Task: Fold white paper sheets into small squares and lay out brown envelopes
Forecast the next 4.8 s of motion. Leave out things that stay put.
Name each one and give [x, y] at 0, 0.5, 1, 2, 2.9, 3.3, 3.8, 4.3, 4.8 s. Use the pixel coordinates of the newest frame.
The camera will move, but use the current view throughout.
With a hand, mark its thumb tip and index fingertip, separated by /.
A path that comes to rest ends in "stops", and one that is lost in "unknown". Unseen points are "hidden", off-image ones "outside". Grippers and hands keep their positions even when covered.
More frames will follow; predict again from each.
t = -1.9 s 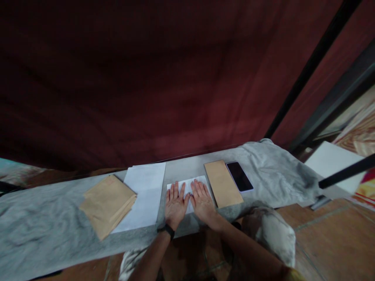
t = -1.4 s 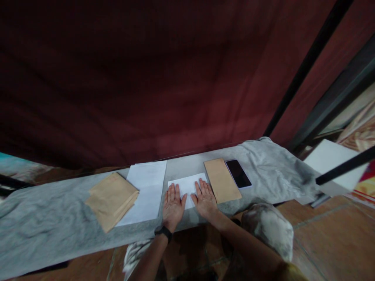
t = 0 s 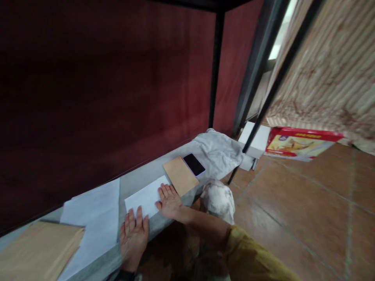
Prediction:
folded white paper sheet: [148, 201] [148, 201] [148, 201] [148, 201] [148, 201] [148, 201] [149, 203] [149, 202] [131, 191]
right hand: [156, 203]/[160, 189] [156, 202]/[160, 189] [153, 206]/[155, 193] [153, 197]/[156, 184] [159, 209]/[159, 194] [161, 210]/[162, 195] [166, 199]/[162, 192] [162, 195]/[161, 189] [162, 186]/[165, 179]

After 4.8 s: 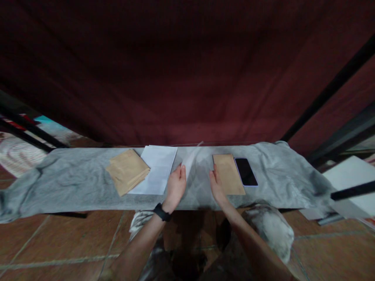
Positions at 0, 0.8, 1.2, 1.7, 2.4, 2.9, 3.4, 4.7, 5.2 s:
folded white paper sheet: [189, 162] [191, 178] stops
left hand: [185, 170]/[186, 169] [176, 185]/[170, 177] [175, 188]/[178, 179] [188, 186]/[189, 176] [192, 181]/[194, 171] [189, 181]/[186, 170] stops
right hand: [210, 173]/[213, 167] [207, 180]/[208, 170] [202, 181]/[202, 171] [195, 182]/[194, 173] [195, 179]/[194, 170] [197, 178]/[202, 168] [198, 179]/[206, 169] [200, 197]/[203, 186] [195, 183]/[195, 174]

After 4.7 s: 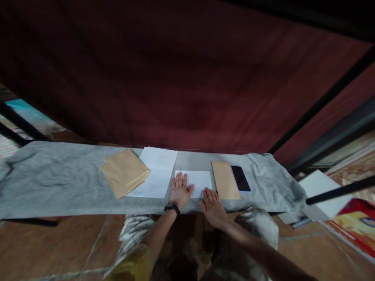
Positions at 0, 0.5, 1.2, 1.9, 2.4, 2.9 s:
left hand: [192, 185]/[185, 174] [191, 186]/[186, 175] [199, 210]/[201, 194] [187, 202]/[184, 189] [189, 192]/[184, 181] [204, 186]/[206, 180]
right hand: [201, 201]/[203, 189] [196, 187]/[195, 178] [198, 180]/[201, 171] [198, 186]/[204, 176] [199, 186]/[206, 176] [189, 202]/[190, 192]

